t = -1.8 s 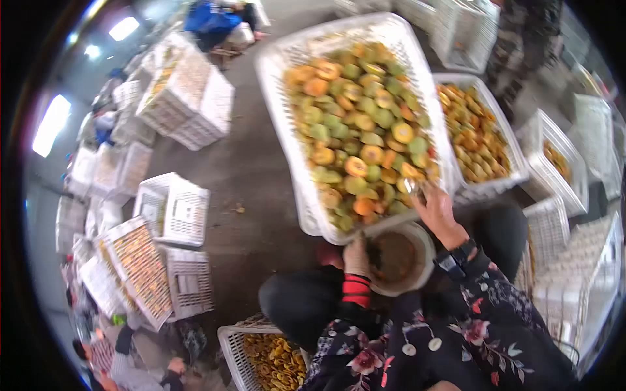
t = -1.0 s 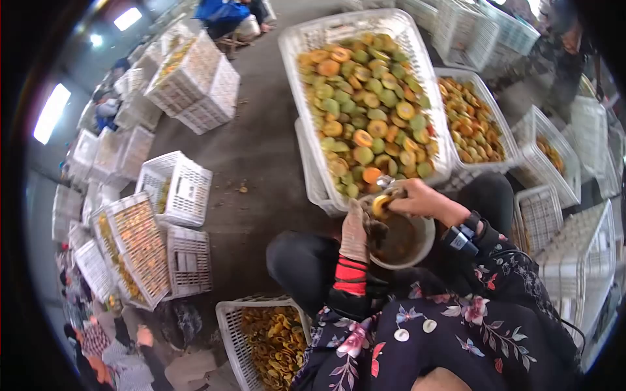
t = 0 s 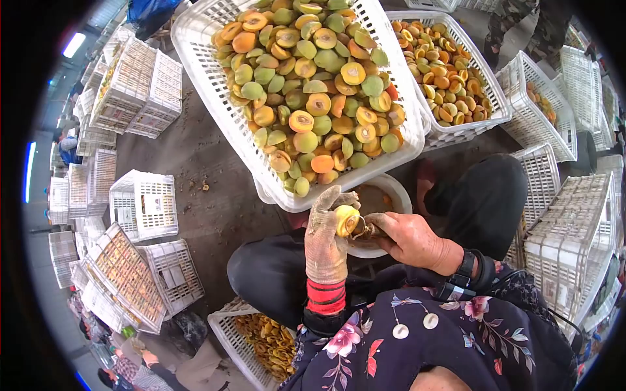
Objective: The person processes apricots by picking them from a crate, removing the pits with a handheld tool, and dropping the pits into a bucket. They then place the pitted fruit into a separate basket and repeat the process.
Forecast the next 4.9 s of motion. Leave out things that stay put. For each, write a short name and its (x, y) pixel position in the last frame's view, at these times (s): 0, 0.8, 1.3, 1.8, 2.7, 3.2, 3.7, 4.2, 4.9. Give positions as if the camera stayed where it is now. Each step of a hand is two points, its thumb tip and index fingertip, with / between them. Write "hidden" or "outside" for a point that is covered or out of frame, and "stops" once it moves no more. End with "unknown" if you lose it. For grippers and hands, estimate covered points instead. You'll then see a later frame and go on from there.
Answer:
metal pitting tool: (366, 228) (372, 212) (386, 211) (388, 201) (367, 237) (368, 241) (370, 235) (372, 233) (372, 203)
yellow apricot half: (345, 220) (337, 219) (348, 227) (373, 225) (354, 221) (357, 224) (354, 220) (359, 214) (365, 216)
left hand: (332, 211)/(337, 189) (311, 208)/(336, 201) (352, 217)/(337, 205) (375, 232)/(363, 207) (330, 201)/(341, 196) (341, 194)/(355, 205) (338, 190)/(354, 201) (341, 183)/(360, 195) (344, 193)/(360, 187)
right hand: (377, 240)/(372, 220) (375, 235)/(360, 224) (384, 241)/(366, 224) (384, 226)/(378, 201) (367, 252)/(377, 241) (369, 256)/(372, 244) (370, 249)/(369, 238) (373, 247)/(376, 236) (382, 223)/(386, 208)

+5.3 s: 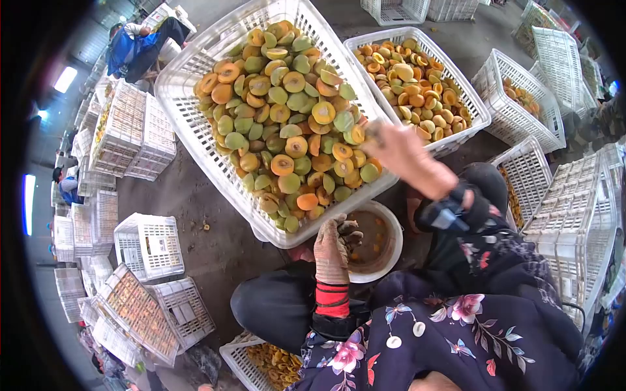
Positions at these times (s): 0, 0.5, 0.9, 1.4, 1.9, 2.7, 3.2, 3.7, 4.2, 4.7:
metal pitting tool: (370, 130) (340, 226) (351, 259) (353, 265) (350, 263) (349, 268) (354, 268) (348, 239) (323, 166) (329, 221)
yellow apricot half: hidden (334, 225) (336, 251) (335, 257) (334, 259) (333, 256) (331, 250) (343, 253) hidden hidden
orange apricot half: (307, 201) (307, 201) (307, 201) (307, 201) (307, 201) (307, 201) (307, 201) (307, 201) (307, 201) (307, 230)
left hand: (326, 221)/(340, 218) (313, 224)/(332, 211) (303, 236)/(336, 234) (307, 236)/(338, 242) (309, 237)/(337, 245) (317, 229)/(335, 238) (301, 229)/(327, 230) (314, 232)/(333, 223) (291, 218)/(299, 211) (297, 230)/(302, 219)
right hand: (367, 144)/(378, 126) (349, 235)/(353, 225) (362, 269)/(371, 257) (358, 277)/(366, 263) (364, 270)/(369, 260) (355, 285)/(360, 276) (359, 282)/(355, 269) (363, 256)/(363, 244) (332, 184)/(338, 169) (332, 244)/(339, 230)

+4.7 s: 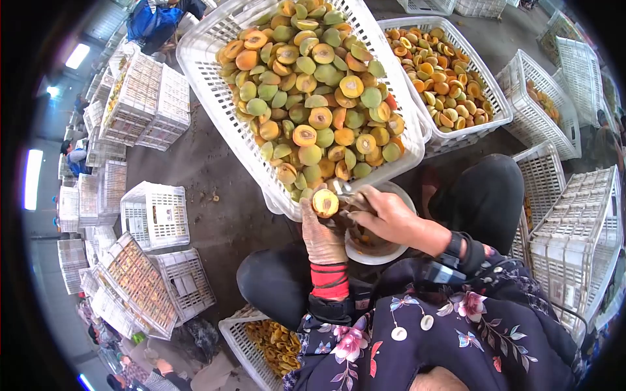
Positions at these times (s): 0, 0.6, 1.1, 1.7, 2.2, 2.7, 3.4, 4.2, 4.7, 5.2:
metal pitting tool: (350, 195) (371, 224) (377, 218) (370, 234) (373, 236) (374, 257) (374, 253) (422, 92) (367, 140) (363, 140)
orange apricot half: (325, 203) (349, 219) (354, 220) (355, 230) (359, 229) (359, 242) (332, 225) (438, 78) hidden hidden
left hand: (316, 202)/(322, 191) (329, 215)/(346, 202) (358, 223)/(349, 208) (330, 215)/(351, 213) (337, 211)/(356, 214) (349, 218)/(362, 228) (303, 205)/(327, 205) (350, 203)/(360, 200) (354, 208)/(353, 190) (360, 209)/(355, 190)
right hand: (352, 218)/(360, 204) (377, 242)/(383, 225) (381, 236)/(389, 220) (380, 250)/(388, 237) (373, 258)/(375, 246) (374, 278)/(373, 274) (387, 261)/(389, 248) (414, 118)/(424, 99) (368, 155)/(370, 133) (365, 158)/(372, 139)

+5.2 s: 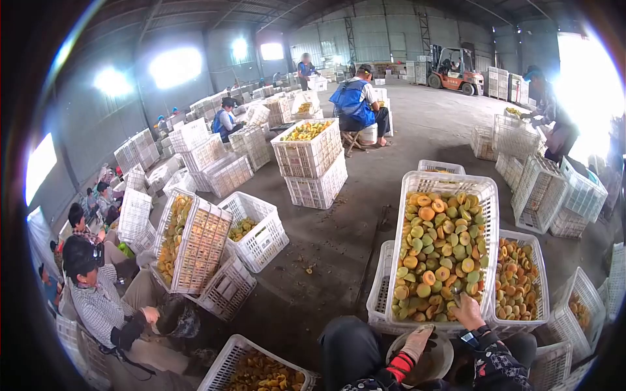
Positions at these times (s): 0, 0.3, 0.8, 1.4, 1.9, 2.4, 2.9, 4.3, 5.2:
metal pitting tool: (457, 297) (439, 316) (446, 334) (437, 343) (436, 351) (436, 361) (480, 308) (434, 329) (431, 350)
yellow-green apricot half: hidden (437, 331) (443, 325) (438, 332) (438, 336) (421, 331) (473, 313) hidden hidden
yellow apricot half: hidden hidden hidden hidden hidden hidden hidden (432, 324) (431, 339)
left hand: (426, 339)/(430, 327) (422, 322)/(430, 326) (435, 316)/(441, 316) (432, 315)/(440, 324) (442, 320)/(441, 332) (419, 315)/(425, 320) (429, 325)/(434, 330) (427, 319)/(433, 319) (431, 319)/(436, 335)
right hand: (452, 308)/(461, 299) (440, 332)/(446, 322) (444, 347)/(453, 341) (438, 354)/(446, 349) (433, 361)/(434, 359) (441, 368)/(442, 362) (477, 317)/(482, 312) (436, 338)/(444, 333) (432, 360)/(437, 354)

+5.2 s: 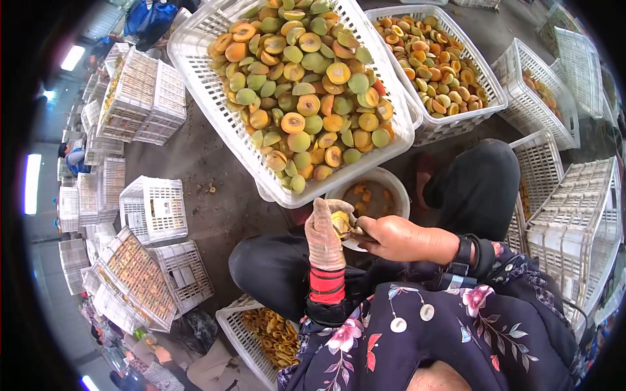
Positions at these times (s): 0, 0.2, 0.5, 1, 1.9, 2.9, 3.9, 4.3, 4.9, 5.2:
metal pitting tool: (354, 231) (358, 235) (358, 235) (354, 253) (352, 270) (362, 72) (354, 219) (350, 220) (360, 192) (364, 190)
yellow apricot half: (339, 223) (344, 227) (339, 225) (318, 218) (325, 216) hidden hidden hidden hidden hidden
yellow-green apricot half: (338, 73) (338, 73) (338, 73) (338, 73) (338, 73) (338, 73) (333, 211) (336, 213) (339, 205) (343, 209)
left hand: (316, 198)/(346, 208) (327, 200)/(350, 215) (318, 196)/(348, 214) (288, 199)/(323, 202) (294, 197)/(329, 201) (334, 190)/(348, 188) (302, 203)/(328, 193) (308, 204)/(337, 198) (332, 210)/(330, 192) (341, 216)/(334, 194)
right hand: (365, 244)/(366, 230) (369, 249)/(368, 235) (363, 253)/(364, 243) (371, 256)/(368, 243) (367, 281)/(368, 270) (358, 90)/(369, 76) (362, 234)/(369, 217) (366, 234)/(371, 220) (352, 212)/(349, 210) (354, 214)/(350, 201)

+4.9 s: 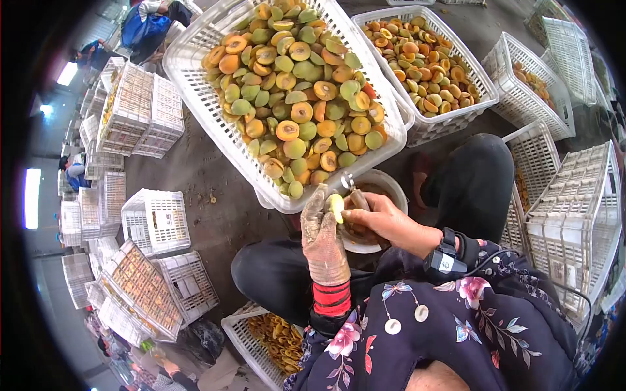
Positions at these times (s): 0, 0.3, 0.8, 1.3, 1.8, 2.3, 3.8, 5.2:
metal pitting tool: (355, 194) (358, 191) (352, 222) (344, 231) (349, 241) (348, 234) (385, 58) (348, 233)
yellow-green apricot half: (335, 207) (340, 212) (332, 219) (331, 224) (329, 230) (333, 224) (402, 63) hidden
left hand: (328, 213)/(325, 195) (337, 218)/(329, 197) (308, 213)/(324, 203) (302, 213)/(326, 208) (301, 208)/(330, 215) (305, 200)/(332, 208) (329, 192)/(342, 191) (307, 216)/(328, 210)
right hand: (347, 213)/(345, 211) (350, 215)/(346, 203) (359, 237)/(369, 226) (354, 245)/(359, 233) (352, 257)/(353, 244) (355, 252)/(358, 240) (384, 85)/(386, 63) (364, 250)/(371, 233)

